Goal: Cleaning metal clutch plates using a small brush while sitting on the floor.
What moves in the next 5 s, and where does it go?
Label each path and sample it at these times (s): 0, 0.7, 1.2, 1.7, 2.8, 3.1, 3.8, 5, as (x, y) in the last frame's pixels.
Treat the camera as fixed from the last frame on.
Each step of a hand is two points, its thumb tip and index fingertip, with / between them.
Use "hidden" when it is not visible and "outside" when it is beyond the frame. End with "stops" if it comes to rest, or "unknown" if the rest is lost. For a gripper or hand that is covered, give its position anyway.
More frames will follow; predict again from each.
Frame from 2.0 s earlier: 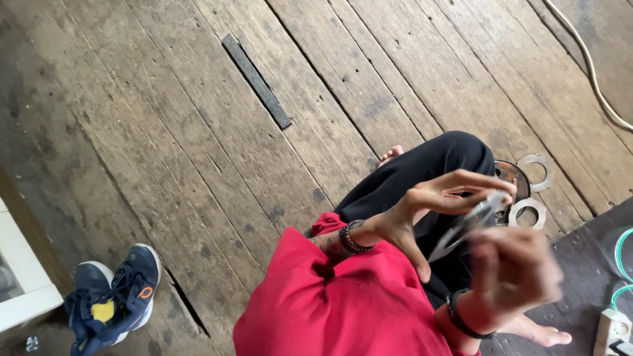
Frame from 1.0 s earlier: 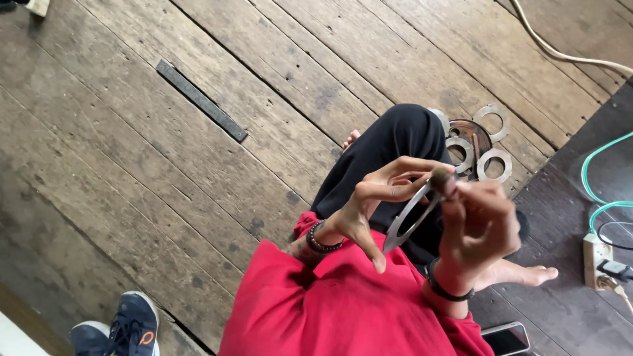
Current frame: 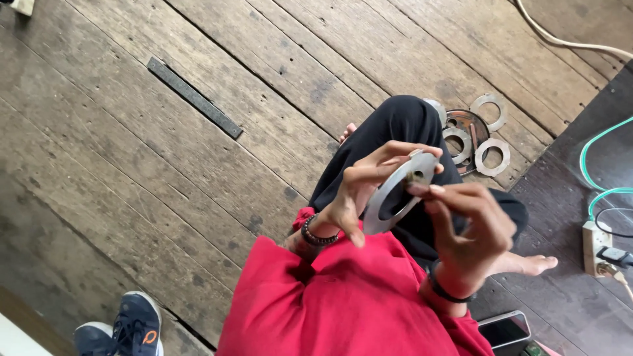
large tabbed steel clutch plate: (400, 194) (406, 214) (397, 214) (397, 208) (387, 200) (388, 205) (384, 199) (376, 184)
small pink-handled brush: (437, 194) (438, 211) (455, 194) (427, 210) (453, 169) (454, 176) (437, 186) (428, 198)
left hand: (362, 250)/(421, 172) (364, 267)/(427, 195) (352, 276)/(421, 192) (360, 270)/(421, 184) (370, 269)/(386, 165) (369, 273)/(389, 170) (362, 270)/(386, 163) (369, 257)/(373, 132)
right hand: (422, 197)/(435, 189) (412, 221)/(409, 223) (432, 189)/(439, 200) (408, 215)/(406, 223) (448, 170)/(462, 170) (448, 180)/(463, 175) (431, 192)/(445, 182) (419, 206)/(428, 191)

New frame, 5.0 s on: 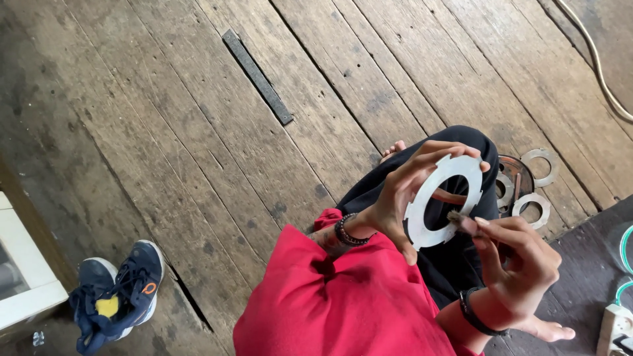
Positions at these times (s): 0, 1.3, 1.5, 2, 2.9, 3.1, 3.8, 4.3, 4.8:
large tabbed steel clutch plate: (444, 201) (468, 222) (465, 220) (462, 236) (458, 242) (455, 238) (445, 227) (443, 224) (445, 240)
small pink-handled brush: (481, 231) (481, 233) (460, 254) (475, 251) (513, 230) (449, 265) (431, 257) (459, 233) (501, 221)
left hand: (414, 270)/(458, 151) (433, 288)/(481, 180) (425, 291)/(488, 183) (416, 297)/(487, 208) (405, 298)/(491, 220) (406, 294)/(489, 215) (394, 283)/(470, 196) (401, 285)/(472, 189) (407, 299)/(473, 215)
right hand: (468, 236)/(483, 225) (473, 234)/(488, 226) (461, 250)/(468, 242) (469, 259)/(474, 254) (505, 233)/(527, 226) (447, 274)/(443, 265) (427, 264)/(426, 255) (453, 238)/(456, 232) (499, 222)/(516, 220)

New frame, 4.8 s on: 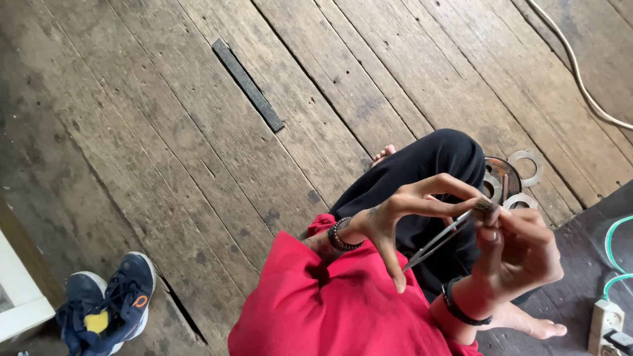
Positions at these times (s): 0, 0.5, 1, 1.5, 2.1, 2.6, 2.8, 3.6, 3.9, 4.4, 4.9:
large tabbed steel clutch plate: (439, 239) (431, 219) (437, 231) (436, 219) (439, 227) (436, 232) (435, 220) (430, 202) (435, 208) (435, 218) (442, 185)
small pink-handled brush: (493, 220) (424, 252) (489, 215) (429, 252) (440, 251) (479, 221) (434, 245) (484, 183) (498, 193) (537, 208) (559, 236)
left hand: (403, 299)/(466, 214) (387, 279)/(451, 185) (398, 289)/(471, 193) (397, 280)/(458, 194) (399, 286)/(461, 207) (392, 289)/(464, 207) (393, 276)/(446, 195) (402, 255)/(437, 153) (391, 227)/(452, 153) (385, 244)/(447, 174) (405, 213)/(436, 137)
right hand: (490, 220)/(506, 218) (421, 259)/(424, 246) (484, 215)/(504, 209) (422, 258)/(426, 242) (441, 262)/(437, 261) (472, 229)/(481, 223) (436, 248)/(439, 234) (482, 189)/(489, 179) (481, 197)/(489, 183) (501, 201)/(515, 195) (547, 231)/(574, 229)

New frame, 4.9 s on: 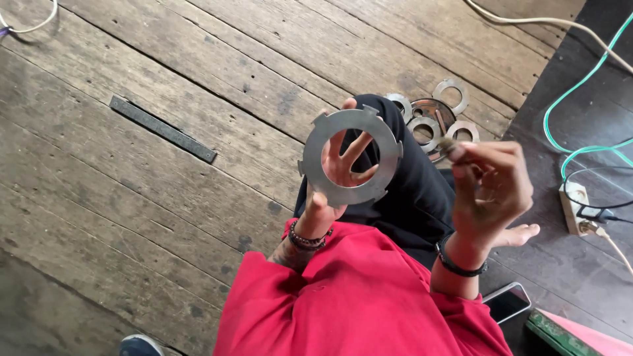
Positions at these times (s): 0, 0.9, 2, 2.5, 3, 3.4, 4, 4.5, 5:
large tabbed steel clutch plate: (350, 157) (378, 152) (397, 158) (336, 118) (309, 128) (314, 134) (368, 95) (395, 137) (375, 121)
small pink-handled brush: (465, 158) (460, 174) (436, 232) (355, 274) (333, 269) (407, 212) (443, 138) (481, 67) (453, 87)
left hand: (323, 202)/(329, 111) (352, 181)/(333, 115) (341, 146)/(412, 101) (269, 142)/(321, 47) (247, 153)/(294, 58) (243, 145)/(315, 59) (280, 64)/(392, 35) (357, 86)/(412, 97) (333, 75)/(391, 84)
right hand: (453, 158)/(473, 146) (449, 195)/(441, 159) (479, 230)/(440, 220) (339, 268)/(329, 256) (330, 275)/(314, 258) (393, 236)/(398, 193) (447, 136)/(457, 121) (493, 68)/(485, 67) (458, 113)/(448, 71)

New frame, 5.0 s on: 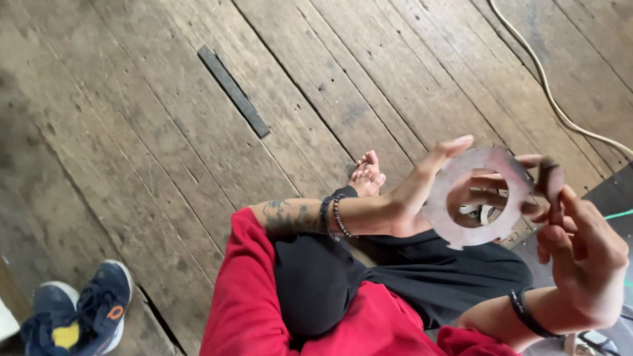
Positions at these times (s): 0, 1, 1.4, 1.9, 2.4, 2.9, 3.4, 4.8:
large tabbed steel clutch plate: (478, 197) (461, 219) (463, 222) (455, 233) (452, 235) (453, 229) (451, 217) (439, 177)
small pink-handled brush: (556, 203) (552, 220) (525, 223) (524, 228) (546, 226) (506, 229) (525, 218) (434, 234)
left hand: (464, 141)/(509, 174) (421, 157)/(448, 191) (442, 166)/(493, 203) (440, 176)/(397, 159) (439, 184)/(393, 164) (434, 175)/(395, 165) (418, 169)/(421, 164) (407, 149)/(462, 137)
right hand: (548, 228)/(560, 187) (621, 239)/(594, 230) (588, 237)/(558, 232) (585, 237)/(556, 236) (613, 240)/(584, 237) (563, 235)/(537, 235) (576, 242)/(553, 237) (457, 272)/(450, 259)

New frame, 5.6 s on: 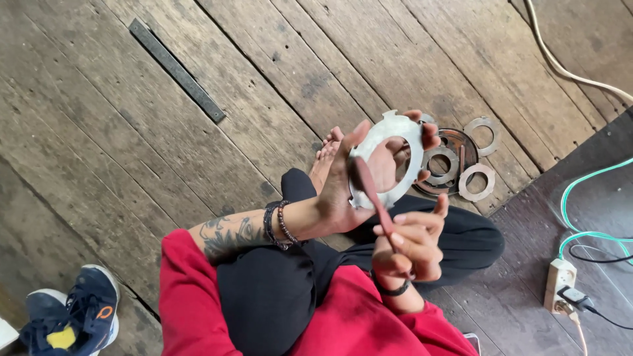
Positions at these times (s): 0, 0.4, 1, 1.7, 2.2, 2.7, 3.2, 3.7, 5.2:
large tabbed steel clutch plate: (388, 162) (396, 184) (398, 187) (399, 179) (393, 181) (407, 187) (398, 181) (394, 173) (399, 158)
small pink-handled brush: (383, 214) (418, 195) (439, 200) (414, 198) (415, 190) (437, 187) (428, 193) (391, 204) (381, 209)
left hand: (365, 128)/(415, 132) (385, 129)/(443, 149) (395, 146)/(451, 150) (391, 141)/(452, 137) (404, 138)/(434, 126) (417, 164)/(447, 149) (400, 143)/(426, 139) (376, 161)/(394, 142) (374, 171)/(354, 131)
right hand: (405, 260)/(395, 240) (437, 246)/(430, 225) (467, 239)/(450, 232) (412, 231)/(422, 219) (404, 225)/(419, 199) (425, 216)/(443, 191) (422, 225)/(431, 201) (392, 221)/(402, 207) (391, 217)/(396, 209)

